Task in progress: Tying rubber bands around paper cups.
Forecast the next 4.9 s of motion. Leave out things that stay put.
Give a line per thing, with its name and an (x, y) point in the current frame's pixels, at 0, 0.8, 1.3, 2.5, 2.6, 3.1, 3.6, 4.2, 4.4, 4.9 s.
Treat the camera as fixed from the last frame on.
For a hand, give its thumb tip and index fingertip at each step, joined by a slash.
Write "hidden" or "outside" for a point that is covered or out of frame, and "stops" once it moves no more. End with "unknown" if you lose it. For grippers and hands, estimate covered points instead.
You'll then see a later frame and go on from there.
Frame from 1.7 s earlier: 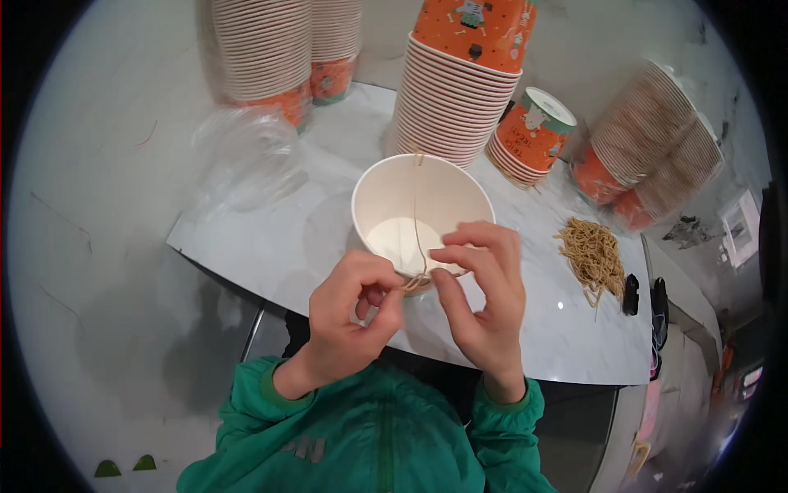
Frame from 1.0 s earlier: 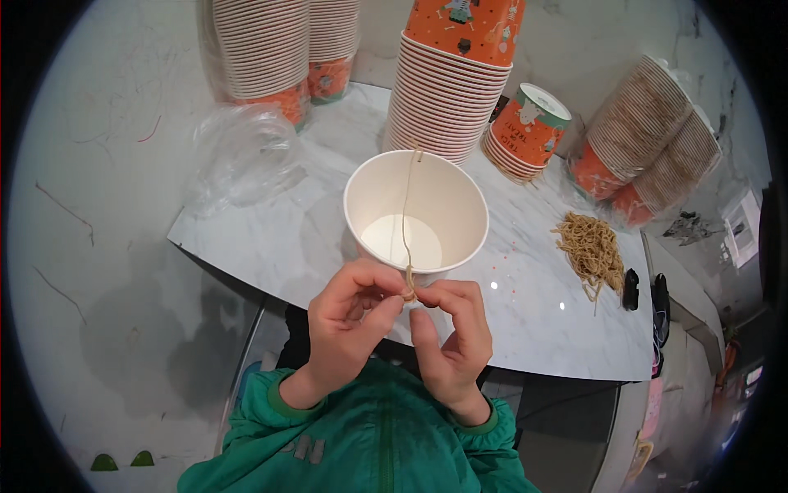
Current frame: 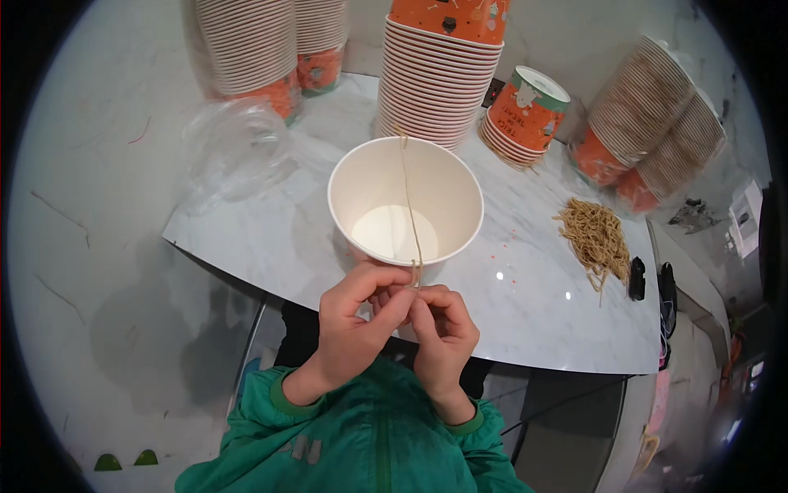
orange paper cup with green band: (405, 205) (403, 203) (404, 202) (398, 195) (398, 194) (403, 186) (403, 195) (418, 189) (420, 190) (520, 179)
tan twine strand: (417, 246) (410, 243) (410, 245) (405, 261) (414, 255) (433, 206) (469, 230) hidden hidden hidden
left hand: (401, 291)/(402, 281) (368, 277)/(371, 274) (365, 271)/(368, 269) (358, 259)/(358, 252) (358, 257)/(358, 251) (396, 273)/(395, 246) (391, 264)/(400, 253) (370, 251)/(391, 228) (355, 249)/(378, 224) (300, 256)/(305, 239)
right hand: (414, 303)/(414, 295) (403, 298)/(403, 288) (402, 302)/(402, 297) (427, 273)/(392, 231) (428, 264)/(407, 236) (429, 255)/(421, 239) (503, 219)/(530, 194) (467, 281)/(456, 261) (451, 294)/(438, 247) (585, 240)/(579, 224)

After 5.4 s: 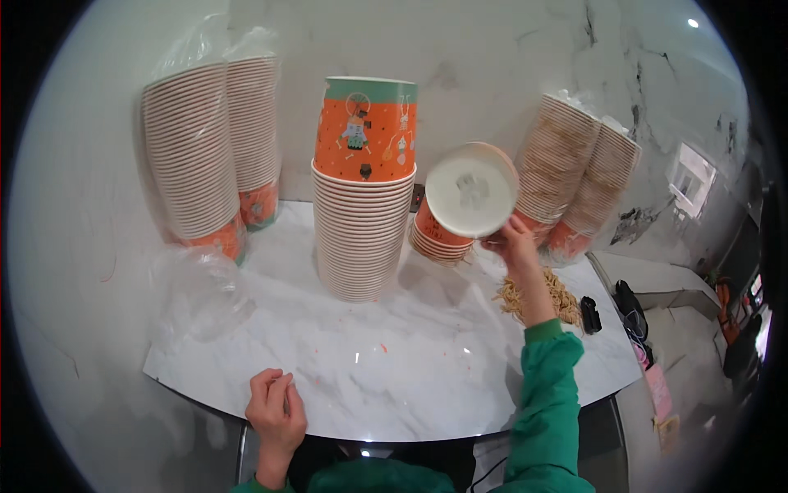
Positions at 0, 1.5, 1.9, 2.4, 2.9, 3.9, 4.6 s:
orange paper cup with green band: (473, 190) (451, 204) stops
orange paper cup with green band: (367, 129) (367, 129) (367, 129) (367, 129) (372, 125) (503, 145) (406, 366)
left hand: (286, 388)/(288, 379) (288, 387)/(289, 384) (292, 387)/(291, 386) (294, 389)/(293, 388) (294, 386)/(293, 386) (302, 359)/(299, 350) (396, 323)/(416, 286)
right hand: (502, 217)/(492, 218) (418, 311)/(419, 309) (428, 294)/(427, 298) (409, 101)/(412, 89) (380, 78)/(381, 81) (567, 170)/(550, 159) (462, 323)/(442, 320)

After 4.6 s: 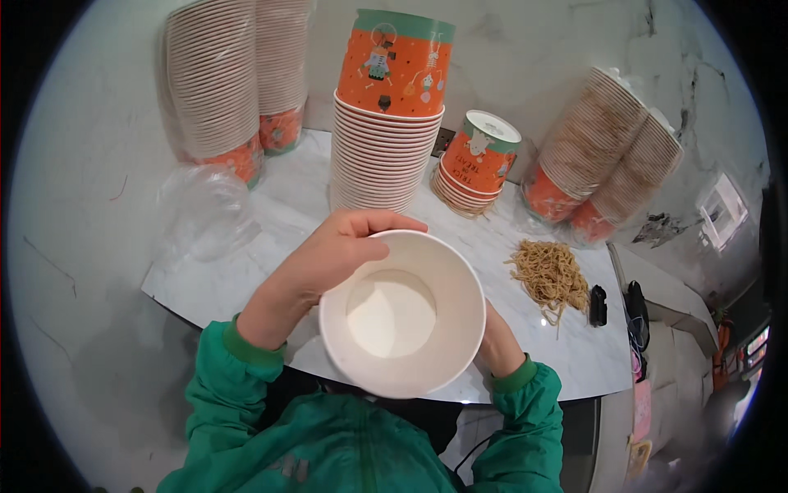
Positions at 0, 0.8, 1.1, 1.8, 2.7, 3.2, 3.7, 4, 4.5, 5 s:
orange paper cup with green band: (401, 312) (418, 292) (424, 303) (429, 313) (438, 294) (426, 250) (420, 242) stops
left hand: (396, 261)/(426, 227) (391, 245)/(403, 235) (409, 253)/(421, 243) (414, 257)/(431, 245) (420, 366)/(444, 345) (406, 300)/(430, 288) (417, 301)/(447, 287) (427, 319)/(454, 312) (433, 351)/(454, 342) (436, 355)/(454, 330)
right hand: (469, 278)/(449, 271) (464, 256)/(452, 248) (447, 256)/(451, 247) (440, 256)/(446, 242) (575, 307)/(576, 309) (553, 291)/(553, 284) (548, 290)/(547, 285) (542, 297)/(542, 293) (526, 316)/(529, 313) (457, 348)/(456, 337)

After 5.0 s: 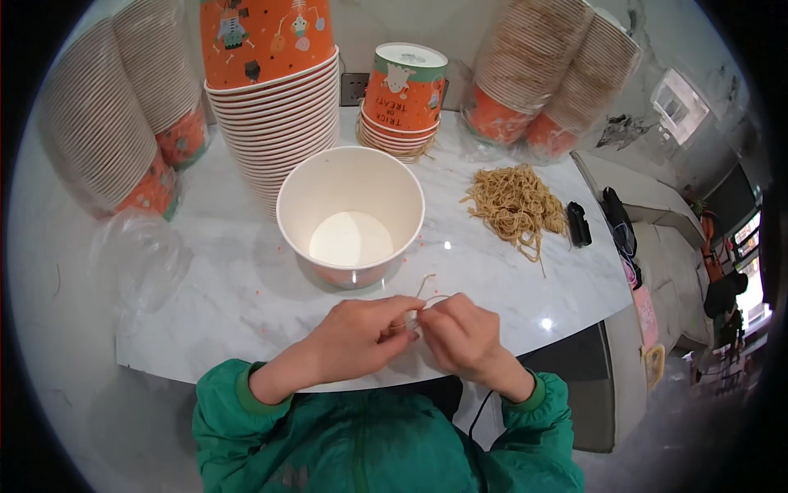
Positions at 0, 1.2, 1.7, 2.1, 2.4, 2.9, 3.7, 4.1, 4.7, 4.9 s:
tan twine strand: (427, 296) (422, 328) (424, 345) (416, 333) (409, 318) (404, 305) (411, 298) (410, 295) (388, 311) (390, 311)
left hand: (409, 339)/(422, 305) (354, 348)/(353, 345) (363, 341)/(363, 335) (363, 332)/(360, 330) (328, 288)/(327, 282) (351, 273)/(360, 254) (362, 249)/(372, 234) (373, 262)/(378, 260) (357, 251)/(360, 250) (366, 256)/(366, 257)
right hand: (432, 321)/(426, 313) (396, 340)/(396, 330) (380, 349)/(382, 320) (382, 328)/(385, 322) (399, 315)/(405, 316) (392, 281)/(401, 282) (389, 268)/(394, 271) (385, 266)/(393, 269) (387, 263)/(378, 268) (389, 261)/(382, 268)

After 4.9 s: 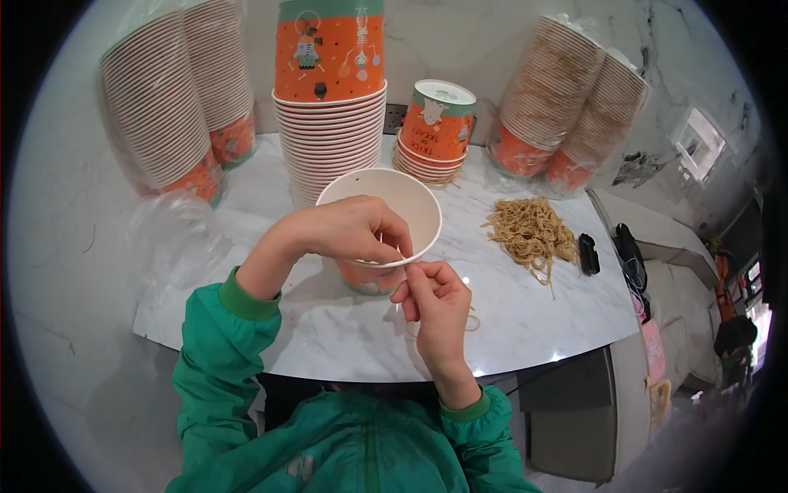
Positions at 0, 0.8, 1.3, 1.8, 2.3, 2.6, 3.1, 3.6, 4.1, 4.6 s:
orange paper cup with green band: (378, 226) (375, 230) (378, 230) (401, 220) (401, 224) (402, 224) (402, 225) (397, 222) (394, 222) (392, 227)
tan twine strand: (410, 309) (395, 318) (384, 318) (393, 312) (395, 296) (399, 307) (401, 303) (377, 293) (383, 304) (381, 313)
left hand: (395, 258)/(394, 261) (369, 316)/(378, 306) (380, 300)/(380, 288) (395, 292)/(391, 292) (395, 300)/(386, 299) (387, 292)/(381, 292) (394, 299)/(392, 297) (368, 303)/(367, 294) (369, 298)/(368, 290) (370, 300)/(362, 286)
right hand: (414, 266)/(407, 272) (387, 307)/(378, 289) (385, 311)/(375, 308) (393, 303)/(386, 301) (394, 311)/(395, 307) (407, 316)/(410, 306) (405, 312)/(409, 300) (387, 292)/(383, 280) (392, 297)/(386, 285) (394, 302)/(394, 291)

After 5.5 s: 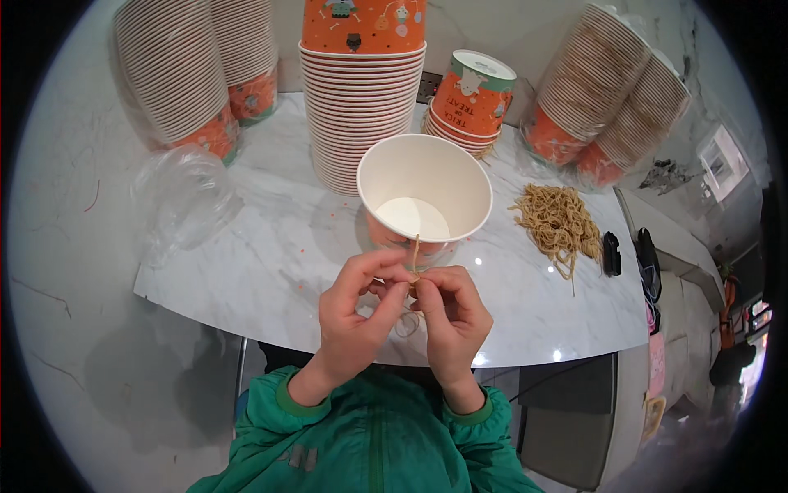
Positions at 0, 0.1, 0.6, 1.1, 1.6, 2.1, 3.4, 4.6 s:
tan twine strand: (412, 285) (416, 288) (424, 280) (418, 283) (417, 286) (416, 286) (423, 288) (427, 292)
left hand: (398, 285)/(396, 253) (401, 288)/(402, 262) (409, 265)/(415, 252) (416, 264)/(416, 262) (411, 259)/(413, 259) (407, 259)/(409, 258) (416, 271)/(413, 266) (419, 260)/(421, 263)
right hand: (415, 288)/(422, 276) (425, 285)/(424, 277) (438, 277)/(429, 278) (427, 282)/(419, 282) (427, 286)/(416, 288) (426, 289)/(417, 291) (435, 274)/(410, 276) (446, 285)/(409, 288)

